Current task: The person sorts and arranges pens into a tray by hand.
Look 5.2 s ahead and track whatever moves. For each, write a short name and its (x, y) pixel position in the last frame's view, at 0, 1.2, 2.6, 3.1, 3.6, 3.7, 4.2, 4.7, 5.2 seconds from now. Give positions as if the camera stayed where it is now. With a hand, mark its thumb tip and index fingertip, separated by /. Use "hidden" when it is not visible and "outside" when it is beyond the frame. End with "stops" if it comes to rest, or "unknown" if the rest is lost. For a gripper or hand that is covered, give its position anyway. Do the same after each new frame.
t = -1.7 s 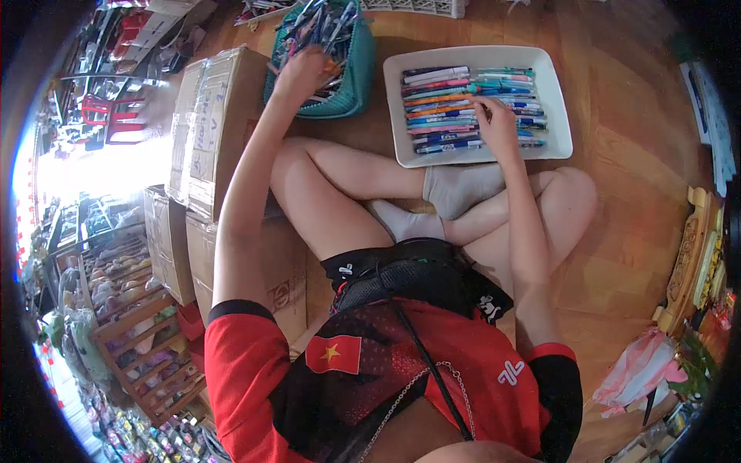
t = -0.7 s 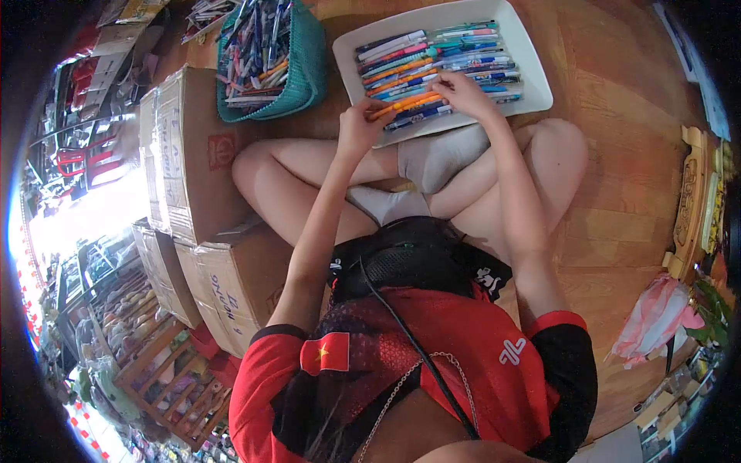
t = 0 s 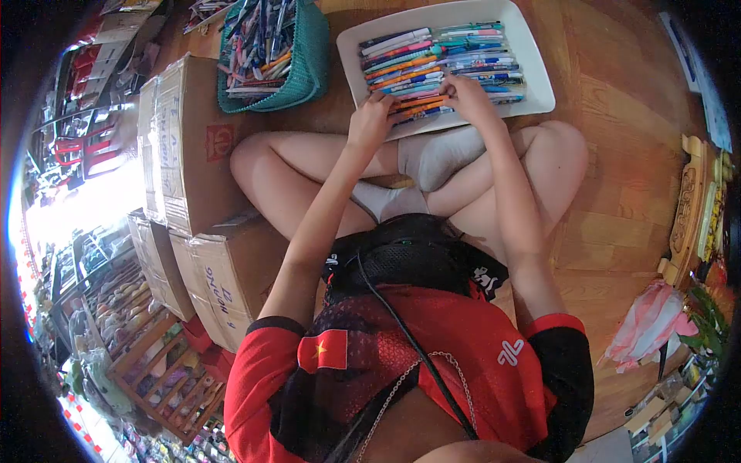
silver and blue pen: hidden hidden hidden hidden hidden hidden hidden (252, 42) (405, 78)
left hand: (400, 115)/(395, 103) (282, 45)/(272, 47) (395, 127)/(390, 116) (401, 122)/(399, 112) (405, 120)/(401, 110) (406, 119)/(402, 110) (272, 40)/(261, 43) (273, 48)/(261, 53) (381, 101)/(376, 94)
right hand: (443, 103)/(443, 93) (437, 84)/(443, 81) (450, 75)/(452, 74) (446, 85)/(448, 82) (444, 108)/(444, 101) (446, 107)/(445, 100) (436, 97)/(441, 92) (438, 93)/(443, 90) (450, 74)/(453, 73)

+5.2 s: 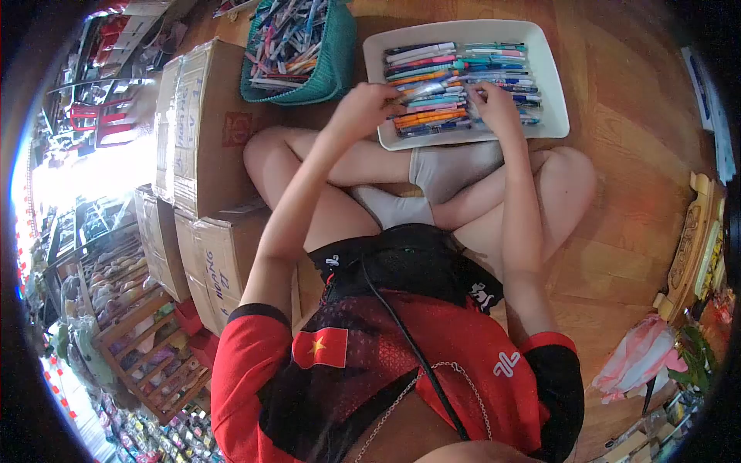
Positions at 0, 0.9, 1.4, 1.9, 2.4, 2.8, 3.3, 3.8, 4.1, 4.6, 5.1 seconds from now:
silver and blue pen: (426, 89) (430, 110) (428, 104) (428, 104) (428, 104) hidden hidden hidden hidden hidden hidden
black and white pen: hidden hidden hidden hidden outside (266, 72) (417, 61) (417, 49) stops
dark clear-barrel pen: hidden hidden hidden hidden hidden hidden hidden hidden hidden (279, 18) outside
left hand: (400, 109)/(396, 102) (405, 114)/(413, 109) (403, 61)/(412, 52) (414, 60)/(418, 49) (264, 19)/(260, 20) (247, 76)/(248, 72) (378, 82)/(381, 68) (392, 85)/(395, 74) (392, 88)/(394, 77) (389, 91)/(391, 85) (415, 83)/(416, 63)
right hand: (471, 91)/(473, 90) (455, 110)/(457, 103) (461, 88)/(464, 87) (460, 88)/(464, 87) (465, 96)/(464, 93) (478, 98)/(474, 89) (442, 66)/(433, 57) (430, 42)/(431, 37) (359, 9)/(358, 3) (287, 18)/(276, 17) outside

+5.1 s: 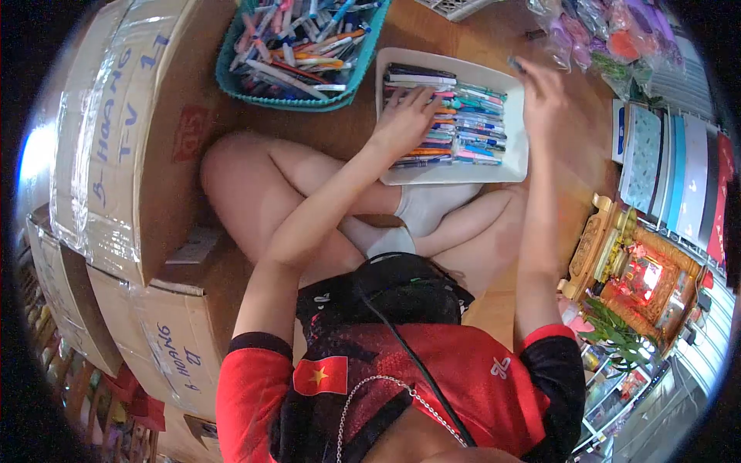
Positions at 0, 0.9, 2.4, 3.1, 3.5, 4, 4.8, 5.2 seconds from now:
dark clear-barrel pen: (516, 66) (478, 85) stops
translucent purple pen: outside outside outside outside outside (406, 3) (482, 93) (481, 93)
right hand: (522, 75)/(521, 61) (494, 88)/(497, 83) (493, 94)/(491, 87) (490, 68)/(490, 64) outside (457, 1)/outside (501, 94)/(500, 88) (501, 95)/(499, 87)

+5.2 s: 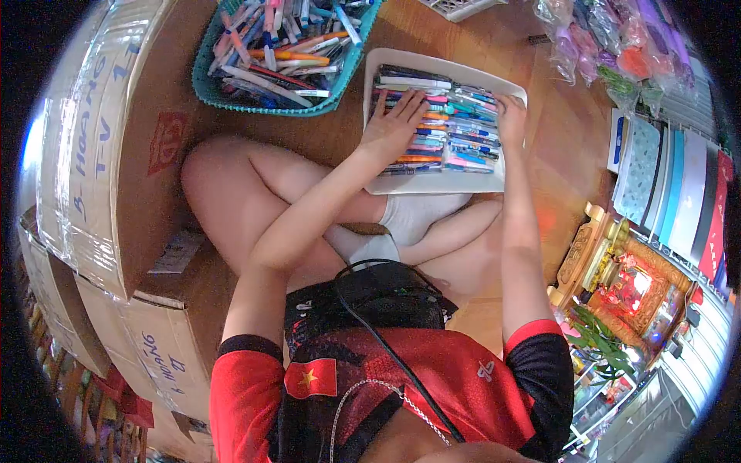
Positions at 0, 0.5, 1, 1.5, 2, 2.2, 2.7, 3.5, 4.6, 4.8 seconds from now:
blue and white pens: hidden hidden hidden hidden outside outside outside (461, 93) (476, 92) (475, 95)
left hand: (413, 134)/(425, 104) (413, 134)/(426, 104) (412, 134)/(426, 105) (334, 4)/(317, 4) outside outside outside (477, 114)/(476, 103) (488, 111)/(492, 96) (494, 108)/(500, 97)
right hand: (498, 102)/(496, 93) (480, 107)/(483, 89) (466, 113)/(473, 90) (525, 135)/(530, 121) (521, 121)/(523, 110) (524, 120)/(526, 110) (525, 120)/(524, 110) (540, 128)/(536, 120) (501, 117)/(498, 115) (507, 118)/(503, 115)

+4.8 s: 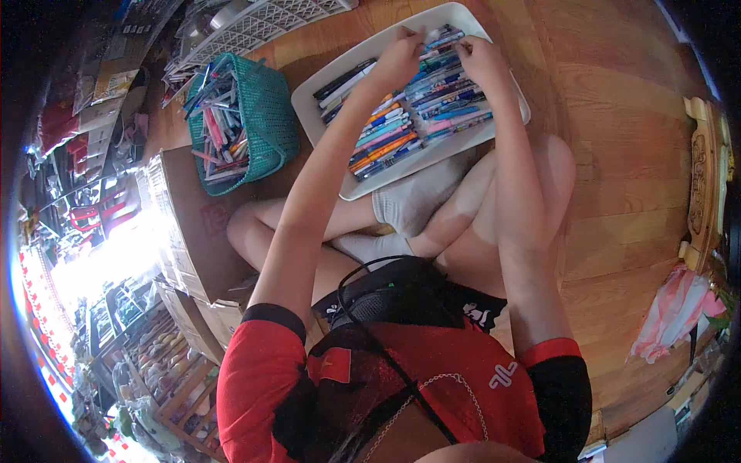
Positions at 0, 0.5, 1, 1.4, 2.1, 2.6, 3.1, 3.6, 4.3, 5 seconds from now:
blue patterned pen: hidden hidden hidden (218, 114) (377, 87) (439, 65) (435, 63) (425, 70) (425, 70) hidden
white pen: hidden hidden hidden hidden hidden hidden hidden hidden (209, 161) (315, 95)
left hand: (425, 50)/(423, 34) (440, 54)/(439, 47) (202, 116)/(201, 109) (234, 111)/(230, 124) (382, 93)/(378, 86) (422, 80)/(410, 71) (424, 77)/(408, 60) (225, 146)/(223, 139) (225, 172)/(227, 161) (313, 128)/(310, 125)
right hand: (457, 45)/(458, 44) (461, 40)/(461, 38) (458, 40)/(459, 38) (461, 42)/(460, 40) (473, 35)/(473, 33) (462, 44)/(463, 42) (458, 62)/(458, 48) (455, 62)/(459, 52) (454, 54)/(459, 50) (464, 31)/(467, 30)

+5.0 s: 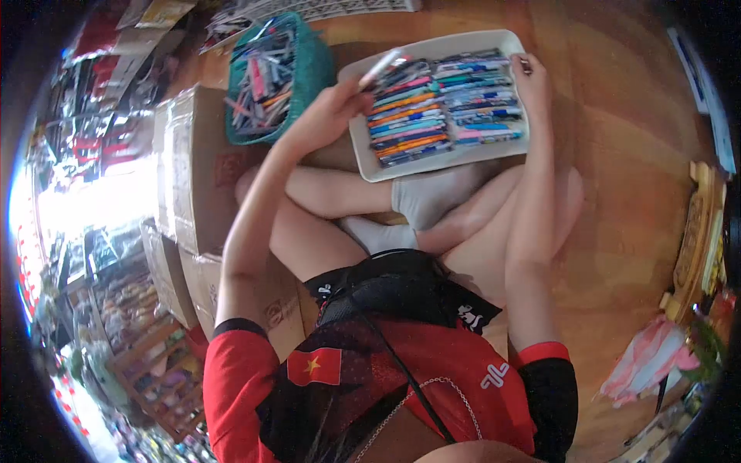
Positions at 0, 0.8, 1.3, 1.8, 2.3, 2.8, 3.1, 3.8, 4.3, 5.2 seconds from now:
white pen: (379, 69) (488, 86) (487, 87) (485, 95) (490, 100) (490, 100) (490, 100) hidden hidden hidden
bright pink pen: (255, 76) (255, 76) (255, 76) (255, 76) (255, 76) (255, 76) (255, 76) hidden hidden (239, 96)
left hand: (367, 98)/(363, 96) (467, 82)/(468, 72) (467, 93)/(465, 76) (471, 95)/(461, 78) (485, 86)/(471, 75) (475, 89)/(474, 83) (475, 93)/(475, 86) (258, 66)/(252, 70) (275, 62)/(271, 59) (252, 110)/(251, 112)
right hand: (513, 57)/(515, 58) (515, 59)/(512, 59) (518, 56)/(515, 55) (516, 59)/(514, 58) (494, 67)/(493, 68) (498, 86)/(501, 80) (500, 85)/(501, 81) (487, 81)/(494, 80) (487, 80)/(492, 78) (489, 73)/(493, 73)

